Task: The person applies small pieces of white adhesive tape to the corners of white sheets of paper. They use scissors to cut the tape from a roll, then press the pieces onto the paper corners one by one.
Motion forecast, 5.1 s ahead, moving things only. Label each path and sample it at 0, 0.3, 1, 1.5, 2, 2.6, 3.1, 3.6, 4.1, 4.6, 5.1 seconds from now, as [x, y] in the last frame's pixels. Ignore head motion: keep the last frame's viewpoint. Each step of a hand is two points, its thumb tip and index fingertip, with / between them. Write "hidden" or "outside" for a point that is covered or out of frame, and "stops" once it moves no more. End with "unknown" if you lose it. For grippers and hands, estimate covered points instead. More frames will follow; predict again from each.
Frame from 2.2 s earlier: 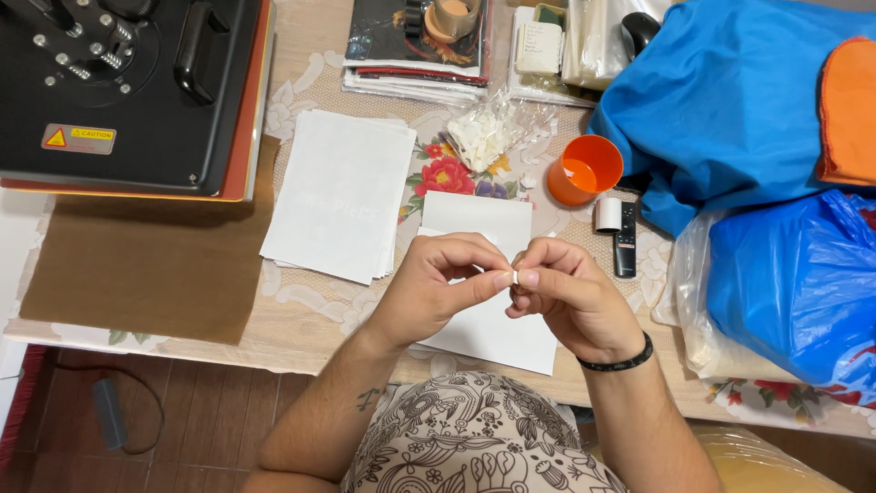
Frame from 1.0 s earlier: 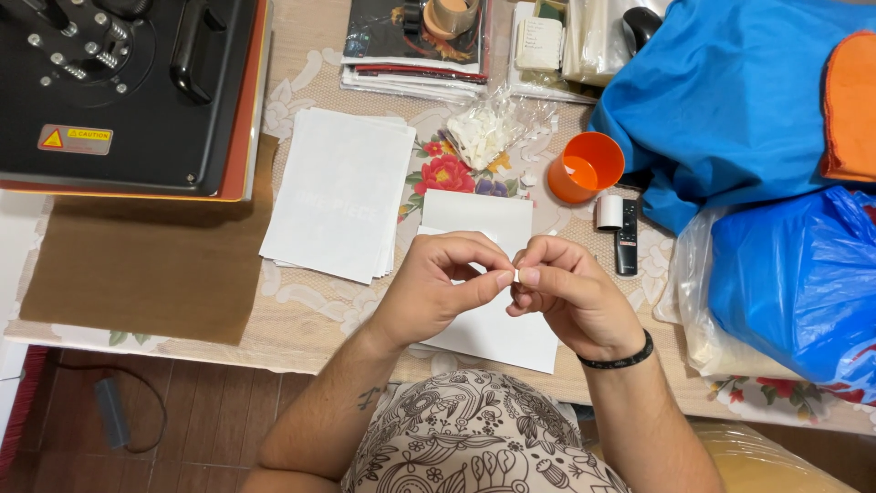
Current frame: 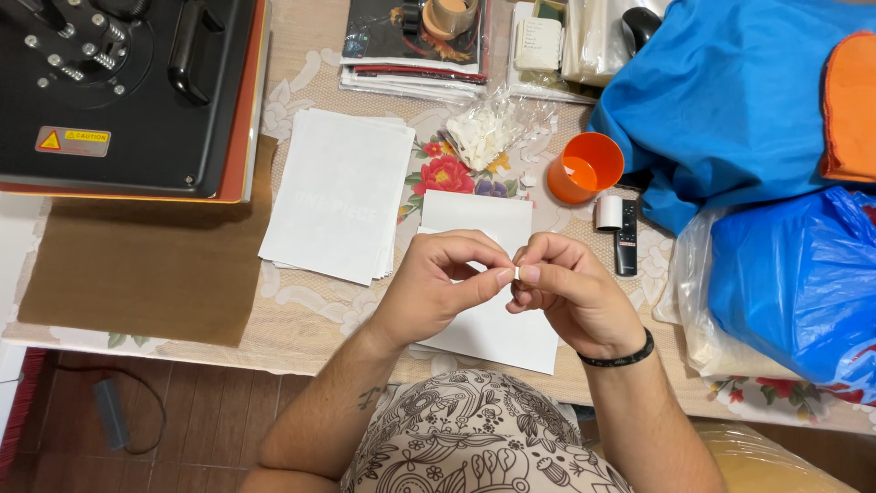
white paper sheet: [483, 308] [483, 308] [483, 308] [483, 308] [481, 305] [481, 303] [484, 299] [479, 279] [465, 286] [443, 287] [440, 279]
small white tape piece: [516, 273] [515, 272] [520, 288] [561, 277] [581, 271] [574, 273] [576, 267] [565, 260] [545, 247] [535, 257] [530, 248]
left hand: [513, 275]/[521, 269] [512, 276]/[517, 269] [513, 286]/[515, 289] [512, 182]/[514, 186] [478, 184]/[483, 182] [424, 266]/[398, 260] [426, 264]/[422, 255] [441, 256]/[440, 242] [499, 241]/[482, 249] [509, 236]/[506, 232] [506, 224]/[515, 213]
right hand: [524, 270]/[523, 273] [521, 270]/[521, 271] [536, 282]/[530, 291] [577, 314]/[581, 300] [553, 293]/[584, 270] [544, 304]/[580, 278] [541, 295]/[583, 260] [530, 268]/[548, 215] [555, 266]/[563, 252] [542, 264]/[542, 258] [531, 251]/[537, 244]

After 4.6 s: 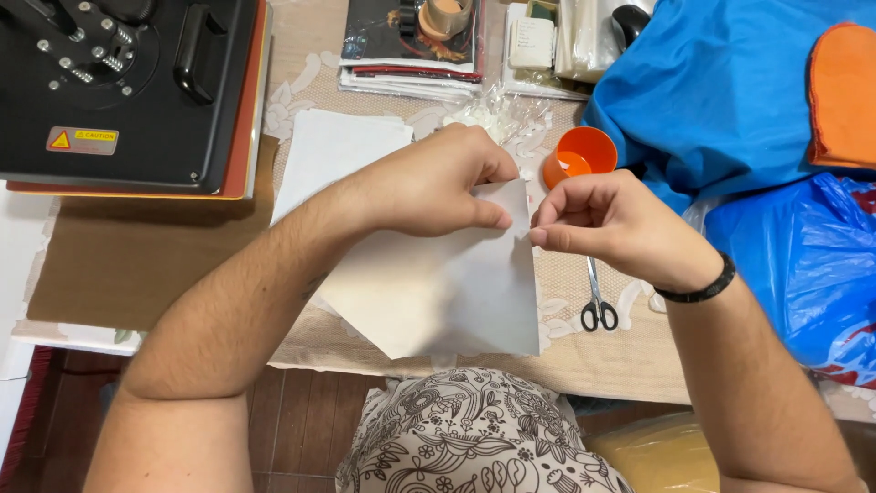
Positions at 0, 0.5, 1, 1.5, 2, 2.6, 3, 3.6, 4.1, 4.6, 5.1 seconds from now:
white paper sheet: [438, 267] [436, 260] [449, 255] [471, 235] [450, 257] [455, 296] [474, 293] [465, 290] stops
small white tape piece: [526, 234] [521, 227] [512, 211] hidden hidden hidden hidden hidden hidden hidden hidden
small white tape piece: [547, 227] [547, 227] [547, 227] [547, 227] [547, 227] [545, 231] [550, 222] [550, 276] [549, 288] [542, 294] [542, 291]
left hand: [500, 214]/[497, 210] [497, 203]/[506, 193] [504, 201]/[457, 191] [507, 201]/[515, 201] [437, 191]/[435, 189] [420, 228]/[413, 222] [459, 223]/[457, 217] [546, 269]/[544, 270] [538, 291]/[546, 287] [537, 297]/[545, 295] [538, 291]/[542, 297]
right hand: [533, 240]/[532, 235] [522, 230]/[528, 223] [518, 212]/[573, 170] [532, 205]/[543, 201] [553, 187]/[551, 118] [543, 233]/[554, 225] [550, 224]/[556, 223] [556, 278]/[559, 266] [553, 289]/[548, 299] [550, 287]/[550, 271] [556, 285]/[546, 292]

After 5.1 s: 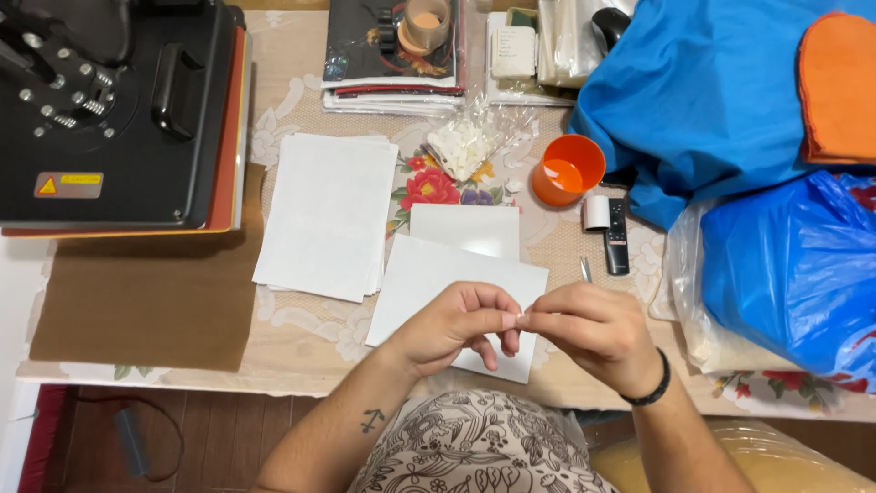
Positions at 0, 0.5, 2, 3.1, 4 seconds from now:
white paper sheet: [458, 304] [458, 304] [438, 264] [405, 113] [419, 147]
small white tape piece: [520, 319] [557, 301] hidden [583, 197] [606, 141]
left hand: [516, 319]/[522, 324] [508, 176]/[509, 180] [373, 221]/[372, 209] [461, 254]/[459, 219] [452, 289]/[453, 268]
right hand: [529, 317]/[519, 325] [562, 303]/[562, 296] [487, 252]/[482, 205] [533, 253]/[587, 210] [581, 190]/[613, 151]

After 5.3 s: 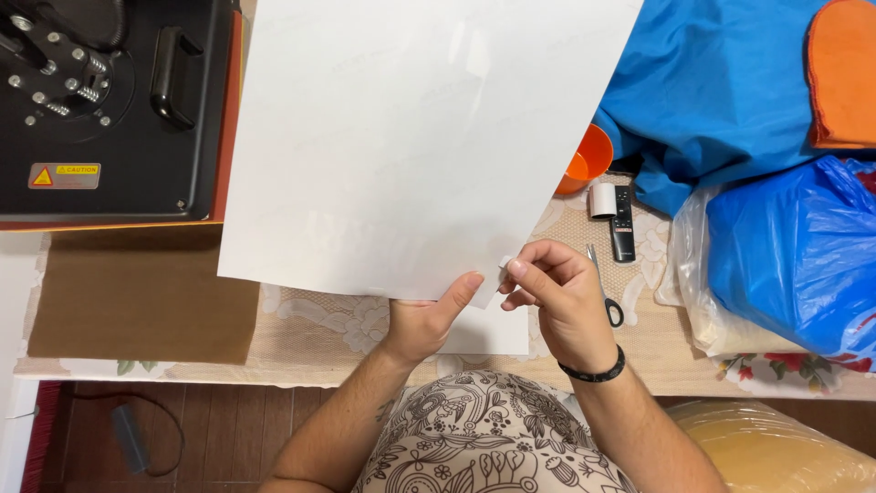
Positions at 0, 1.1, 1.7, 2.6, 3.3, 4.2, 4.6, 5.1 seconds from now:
white paper sheet: [418, 137] [414, 136] [460, 132] [484, 279] [477, 287] [483, 274] stops
small white tape piece: [505, 264] [520, 279] [507, 277] hidden hidden hidden hidden hidden
white tape strip: hidden hidden hidden [558, 163] hidden [552, 245] [543, 281] [498, 271]
left hand: [481, 276]/[472, 244] [505, 287]/[495, 250] [486, 277]/[483, 242] [416, 308]/[412, 295] [412, 315]/[394, 312] [561, 248]/[556, 237] [548, 293]/[546, 278] [505, 286]/[516, 258]
right hand: [511, 260]/[514, 268] [526, 269]/[530, 263] [510, 270]/[504, 274] [559, 299]/[561, 290] [560, 169]/[558, 170] [567, 216]/[569, 221] [583, 294]/[593, 273] [592, 319]/[605, 301]

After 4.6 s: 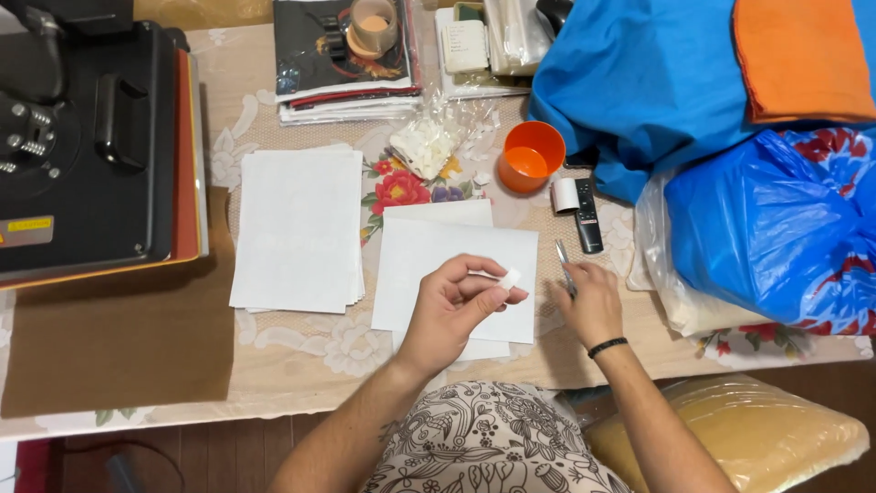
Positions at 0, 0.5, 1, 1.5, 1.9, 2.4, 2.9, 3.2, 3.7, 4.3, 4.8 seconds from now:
black-handled scissors: [567, 275] [574, 287] [558, 311] [519, 343] [514, 344] [514, 341] [513, 337] [551, 317] [577, 300] [577, 290] [576, 277]
white tape strip: [509, 279] [467, 275] [455, 270] [442, 275] [452, 293] [454, 293] [453, 290] [441, 259] [550, 276] [514, 252] [460, 258]
small white tape offcut: hidden hidden hidden hidden hidden hidden hidden [436, 245] [559, 260] hidden hidden
left hand: [507, 292]/[505, 277] [466, 290]/[475, 261] [447, 275]/[458, 253] [425, 289]/[448, 255] [438, 306]/[463, 277] [441, 305]/[467, 273] [439, 304]/[465, 270] [436, 268]/[445, 233] [553, 276]/[563, 255] [515, 249]/[517, 222] [443, 267]/[441, 252]
right hand: [557, 288]/[565, 265] [574, 311]/[584, 291] [541, 346]/[540, 321] [511, 385]/[535, 378] [507, 384]/[530, 384] [508, 375]/[524, 380] [505, 369]/[527, 376] [548, 357]/[546, 324] [575, 324]/[585, 304] [536, 254]/[538, 241] [447, 264]/[450, 256]

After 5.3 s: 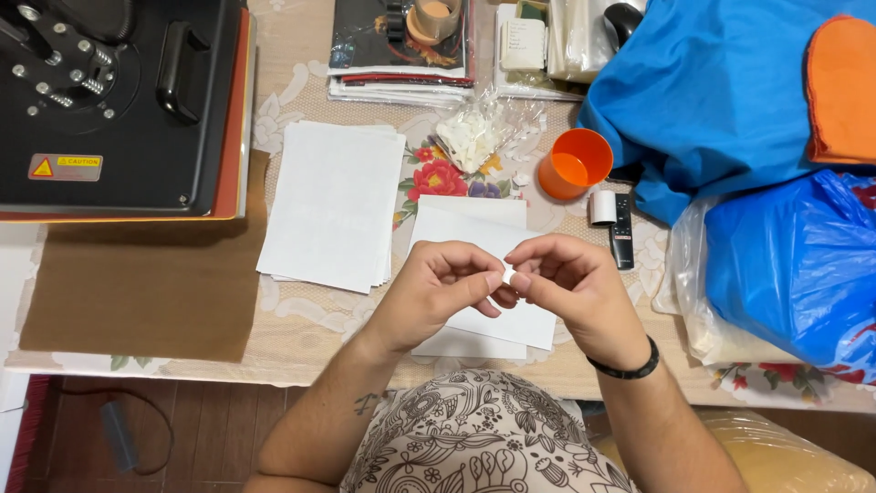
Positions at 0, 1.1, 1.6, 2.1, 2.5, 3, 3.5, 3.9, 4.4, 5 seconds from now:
white paper sheet: [482, 278] [482, 278] [482, 278] [482, 278] [487, 274] [483, 283] [480, 266] [497, 236] [486, 203] [457, 222]
white tape strip: [508, 274] [510, 301] [548, 293] [535, 281] hidden hidden hidden [579, 146] [656, 159] [609, 186]
left hand: [503, 280]/[514, 280] [505, 299]/[509, 306] [513, 172]/[517, 173] [520, 150]/[527, 160] [426, 215]/[418, 208] [424, 246]/[404, 245] [433, 242]/[428, 221] [441, 193]/[407, 145] [421, 233]/[396, 217] [410, 234]/[392, 225]
right hand: [507, 279]/[506, 259] [521, 299]/[517, 306] [552, 298]/[549, 294] [538, 284]/[535, 281] [554, 275]/[592, 250] [543, 282]/[580, 261] [523, 243]/[562, 194] [545, 212]/[589, 153] [601, 207]/[663, 173] [627, 187]/[622, 182]

